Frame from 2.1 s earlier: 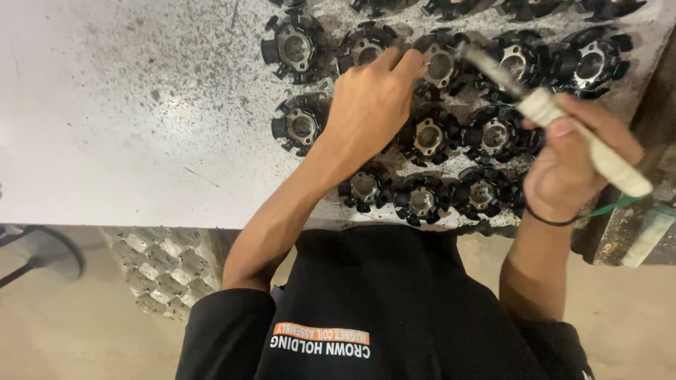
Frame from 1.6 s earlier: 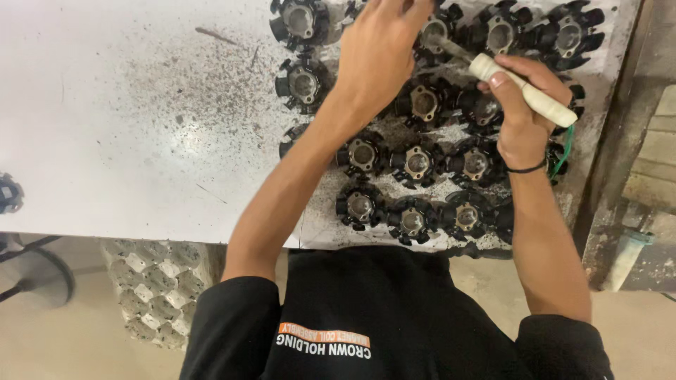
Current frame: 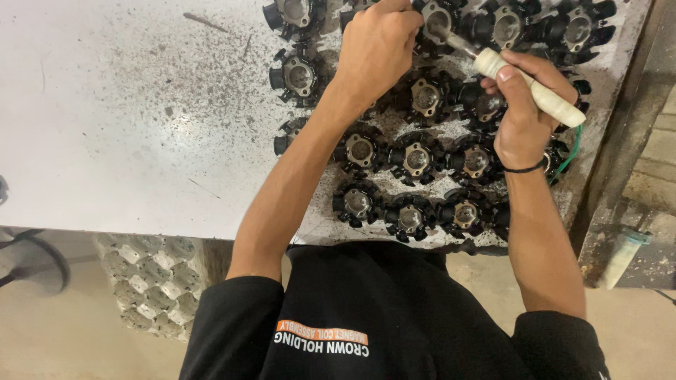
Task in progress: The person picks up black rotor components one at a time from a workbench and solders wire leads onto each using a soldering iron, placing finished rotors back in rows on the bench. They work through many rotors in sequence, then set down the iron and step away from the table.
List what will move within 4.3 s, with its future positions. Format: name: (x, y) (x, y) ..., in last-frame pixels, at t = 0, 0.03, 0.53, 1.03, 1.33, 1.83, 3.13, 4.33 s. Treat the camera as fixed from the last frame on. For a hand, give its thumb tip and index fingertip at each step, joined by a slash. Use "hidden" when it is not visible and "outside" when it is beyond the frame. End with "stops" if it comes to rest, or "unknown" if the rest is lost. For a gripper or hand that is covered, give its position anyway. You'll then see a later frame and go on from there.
white-handled soldering iron: (511, 77) (511, 76) (543, 72) outside outside outside outside (665, 240)
thin solder wire: (425, 24) (424, 24) (423, 3) outside outside outside outside (485, 269)
left hand: (410, 29)/(417, 24) (410, 28)/(418, 23) (422, 14)/(417, 12) outside outside outside outside (483, 267)/(490, 264)
right hand: (507, 72)/(509, 59) (507, 72)/(510, 60) (544, 69)/(548, 52) outside outside outside outside (653, 237)/outside

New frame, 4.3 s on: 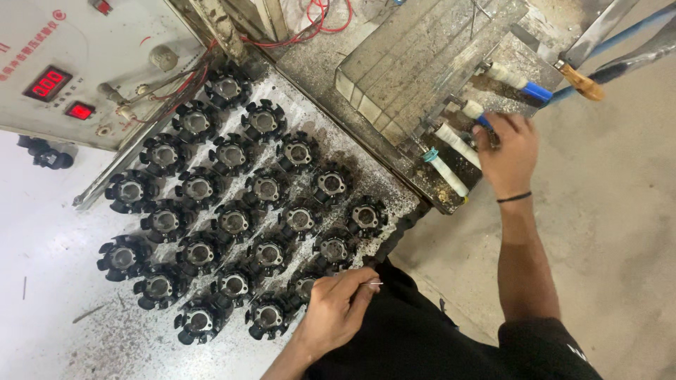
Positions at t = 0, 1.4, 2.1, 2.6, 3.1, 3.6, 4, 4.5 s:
blue-handled soldering iron: (475, 112) (362, 218) (434, 264) (426, 264) (431, 256) (428, 252) stops
thin solder wire: (375, 284) (391, 240) (332, 261) (338, 268) stops
left hand: (373, 284)/(373, 277) (387, 242)/(391, 234) (322, 283)/(326, 259) (340, 285)/(335, 269) stops
right hand: (475, 135)/(482, 120) (380, 297)/(379, 238) (430, 266)/(423, 260) (418, 268)/(414, 262) (424, 259)/(417, 256) (419, 253)/(416, 250) stops

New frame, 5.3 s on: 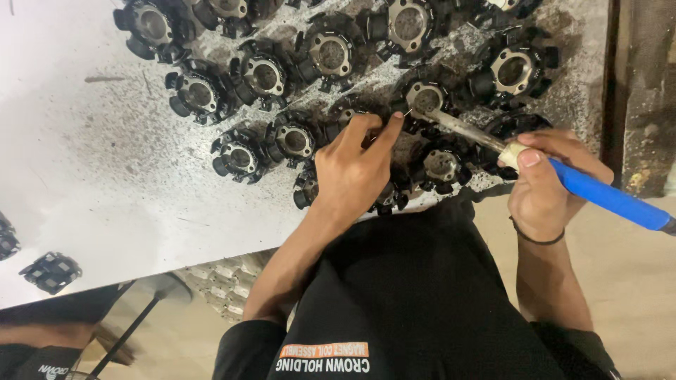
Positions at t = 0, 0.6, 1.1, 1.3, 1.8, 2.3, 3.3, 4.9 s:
blue-handled soldering iron: (549, 171) (559, 159) (562, 160) (562, 158) (571, 154) (543, 98) (535, 98) outside
thin solder wire: (407, 112) (409, 111) (409, 109) (411, 109) (411, 107) (384, 16) (394, 19) hidden
left hand: (382, 133)/(403, 109) (391, 127)/(404, 112) (395, 125)/(407, 110) (396, 122)/(406, 110) (403, 116)/(408, 102) (356, 31)/outside (377, 28)/(386, 26) unknown
right hand: (532, 155)/(542, 146) (539, 143)/(560, 135) (547, 147)/(553, 137) (546, 144)/(551, 138) (560, 136)/(573, 129) (533, 74)/(527, 62) (512, 78)/(519, 63) outside

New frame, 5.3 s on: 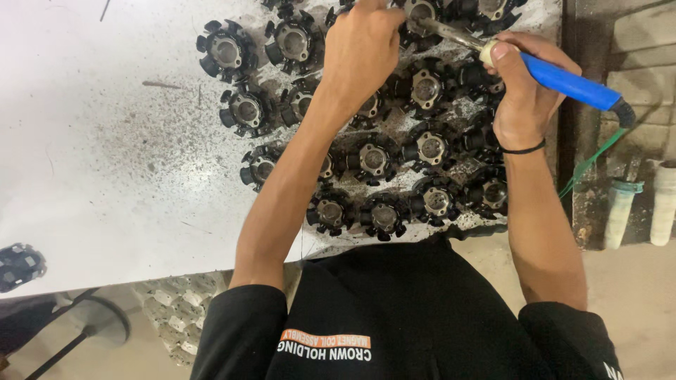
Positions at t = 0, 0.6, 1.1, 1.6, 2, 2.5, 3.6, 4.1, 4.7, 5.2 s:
blue-handled soldering iron: (523, 65) (526, 60) (526, 60) (523, 59) (555, 52) outside outside outside outside outside
thin solder wire: (407, 17) (408, 9) (406, 10) (408, 4) outside hidden outside outside outside outside
left hand: (390, 30)/(398, 21) (391, 20)/(396, 17) (397, 22)/(401, 19) (395, 19)/(402, 11) (396, 13)/(397, 10) unknown
right hand: (502, 50)/(507, 41) (504, 43)/(506, 34) (506, 42)/(508, 35) (502, 44)/(504, 34) (537, 34)/(543, 22) outside outside outside outside outside

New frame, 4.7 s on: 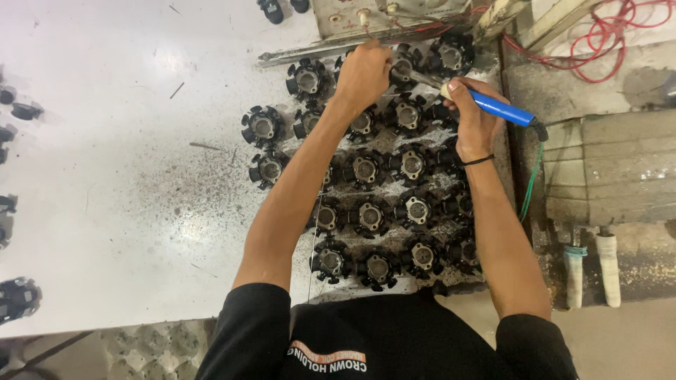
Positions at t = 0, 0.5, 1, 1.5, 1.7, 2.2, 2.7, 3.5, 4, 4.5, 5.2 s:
blue-handled soldering iron: (470, 97) (505, 111) (504, 110) (501, 108) (500, 109) (503, 107) (525, 133) (507, 161) stops
thin solder wire: (392, 59) outside (436, 55) (436, 57) (437, 56) (439, 53) (439, 90) (443, 103) stops
left hand: (389, 60)/(390, 59) (458, 3)/outside (430, 52)/(439, 48) (429, 55)/(438, 52) (432, 50)/(439, 48) (436, 49)/(442, 49) (437, 93)/(436, 82) (435, 105)/(439, 103) stops
right hand: (464, 79)/(463, 75) (502, 86)/(502, 83) (497, 85)/(496, 83) (495, 88)/(492, 86) (494, 87)/(492, 85) (496, 85)/(495, 81) (516, 114)/(515, 108) (501, 146)/(499, 140) stops

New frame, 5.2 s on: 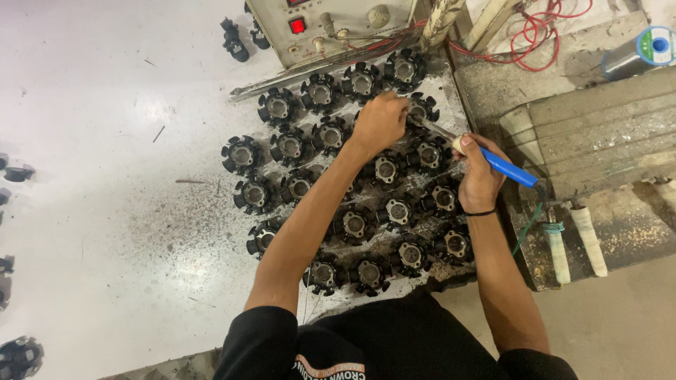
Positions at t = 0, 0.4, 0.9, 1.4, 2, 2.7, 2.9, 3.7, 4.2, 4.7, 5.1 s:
blue-handled soldering iron: (476, 153) (493, 206) (488, 209) (491, 208) (493, 208) (510, 211) (521, 247) (513, 263) (511, 266) (514, 265) (522, 261)
thin solder wire: (409, 110) (419, 155) (416, 158) (420, 158) (418, 159) (420, 153) (428, 196) (433, 208) (432, 208) (433, 208) (437, 204)
left hand: (404, 111)/(407, 108) (411, 164)/(413, 154) (407, 163)/(414, 159) (412, 164)/(413, 163) (410, 165)/(410, 166) (413, 165)/(413, 160) (424, 207)/(420, 197) (425, 217)/(428, 211) stops
right hand: (470, 138)/(469, 134) (484, 191)/(485, 184) (478, 196)/(479, 190) (481, 194)/(480, 188) (485, 196)/(484, 190) (504, 198)/(503, 192) (516, 234)/(516, 229) (507, 251)/(504, 245) (504, 254)/(503, 247) (511, 253)/(510, 245) (521, 254)/(520, 247)

